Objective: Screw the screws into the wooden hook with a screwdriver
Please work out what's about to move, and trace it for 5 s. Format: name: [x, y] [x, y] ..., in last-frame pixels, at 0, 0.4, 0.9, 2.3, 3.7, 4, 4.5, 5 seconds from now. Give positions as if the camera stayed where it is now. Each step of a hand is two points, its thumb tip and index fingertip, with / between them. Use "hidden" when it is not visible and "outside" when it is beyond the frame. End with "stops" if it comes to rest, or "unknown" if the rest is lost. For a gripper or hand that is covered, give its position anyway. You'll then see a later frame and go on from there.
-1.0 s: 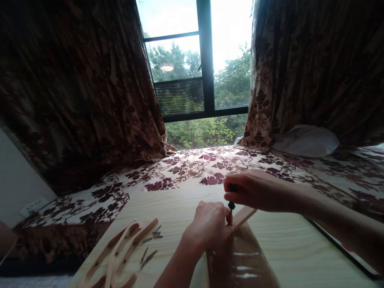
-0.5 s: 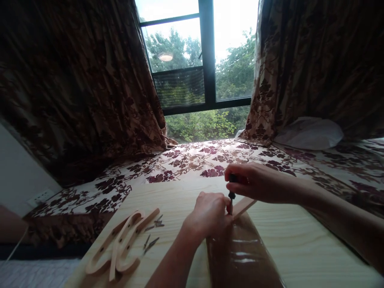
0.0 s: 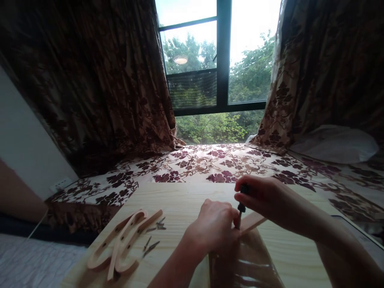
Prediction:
right hand: [235, 198]/[239, 201] [237, 199]/[242, 201] [237, 201]/[243, 201] [238, 198]/[244, 197] [238, 196]/[254, 201] [240, 198]/[244, 199] [242, 198]/[243, 199] [239, 200]/[247, 203]

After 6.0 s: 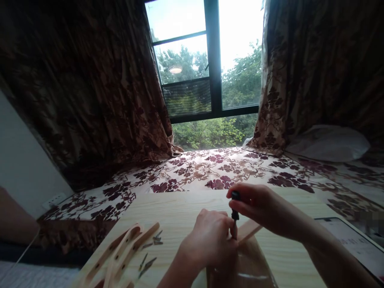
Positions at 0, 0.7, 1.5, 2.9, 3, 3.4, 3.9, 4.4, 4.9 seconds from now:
right hand: [231, 204]/[229, 206] [231, 204]/[234, 210] [230, 204]/[237, 211] [231, 204]/[240, 210] [231, 203]/[241, 209] [232, 205]/[241, 210] [232, 203]/[240, 209] [234, 208]/[244, 210] [234, 206]/[243, 211]

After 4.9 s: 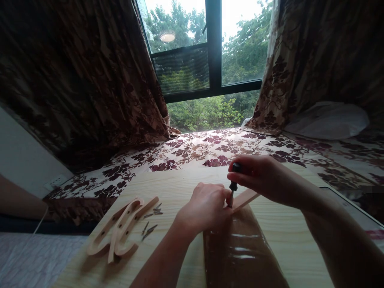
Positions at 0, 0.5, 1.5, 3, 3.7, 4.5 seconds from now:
right hand: [229, 178]/[238, 182] [230, 179]/[239, 183] [229, 176]/[235, 181] [228, 175]/[235, 181] [230, 177]/[230, 180] [229, 177]/[236, 182]

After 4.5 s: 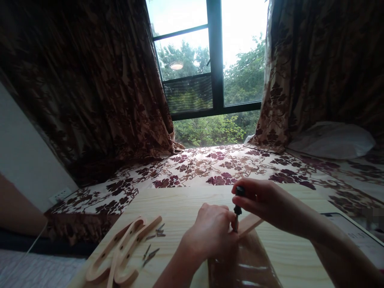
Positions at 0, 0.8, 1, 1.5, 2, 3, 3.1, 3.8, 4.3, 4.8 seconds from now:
black-handled screwdriver: [238, 209] [238, 206] [238, 208] [239, 210] [240, 210] [238, 207] [237, 209] [235, 202] [232, 197] [232, 197]
curved wooden hook: [241, 229] [242, 228] [241, 228] [242, 228] [242, 229] [235, 230] [235, 230] [235, 230] [234, 219] [235, 220]
right hand: [234, 199]/[242, 204] [234, 198]/[241, 205] [235, 199]/[236, 199] [236, 200]/[239, 204] [234, 200]/[235, 201] [230, 197]/[241, 206] [230, 196]/[242, 205] [229, 191]/[241, 200] [226, 187]/[237, 195] [225, 186]/[237, 194]

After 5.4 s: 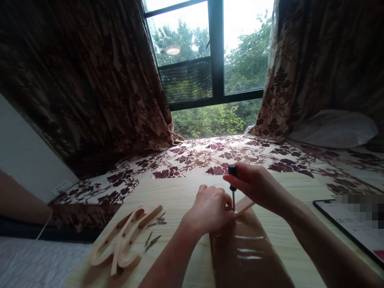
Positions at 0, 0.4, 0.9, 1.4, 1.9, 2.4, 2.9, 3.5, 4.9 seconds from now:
left hand: [234, 213]/[232, 215] [233, 213]/[232, 215] [234, 213]/[232, 216] [235, 214]/[232, 215] [235, 213]/[232, 216] [233, 213]/[231, 217] [234, 214]/[231, 217] [233, 213]/[232, 217] [230, 214]/[233, 206]
right hand: [226, 177]/[241, 182] [228, 181]/[239, 185] [230, 180]/[238, 184] [231, 180]/[241, 185] [230, 178]/[243, 184] [231, 179]/[237, 183] [233, 178]/[233, 180] [232, 179]/[235, 184] [231, 179]/[235, 185]

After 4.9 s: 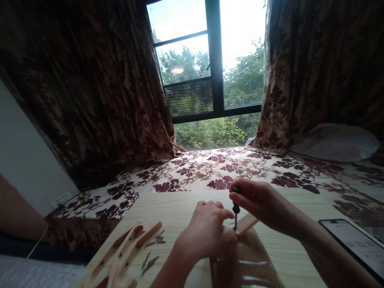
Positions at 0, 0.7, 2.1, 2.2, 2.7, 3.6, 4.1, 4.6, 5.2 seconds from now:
curved wooden hook: [239, 229] [229, 232] [231, 232] stops
left hand: [232, 234]/[235, 225] [220, 239]/[216, 216] [221, 234]/[215, 214] [222, 234]/[215, 214] [221, 234]/[216, 213] [238, 261]/[240, 239] [244, 269]/[247, 253] [247, 272]/[247, 247] [248, 273]/[249, 251]

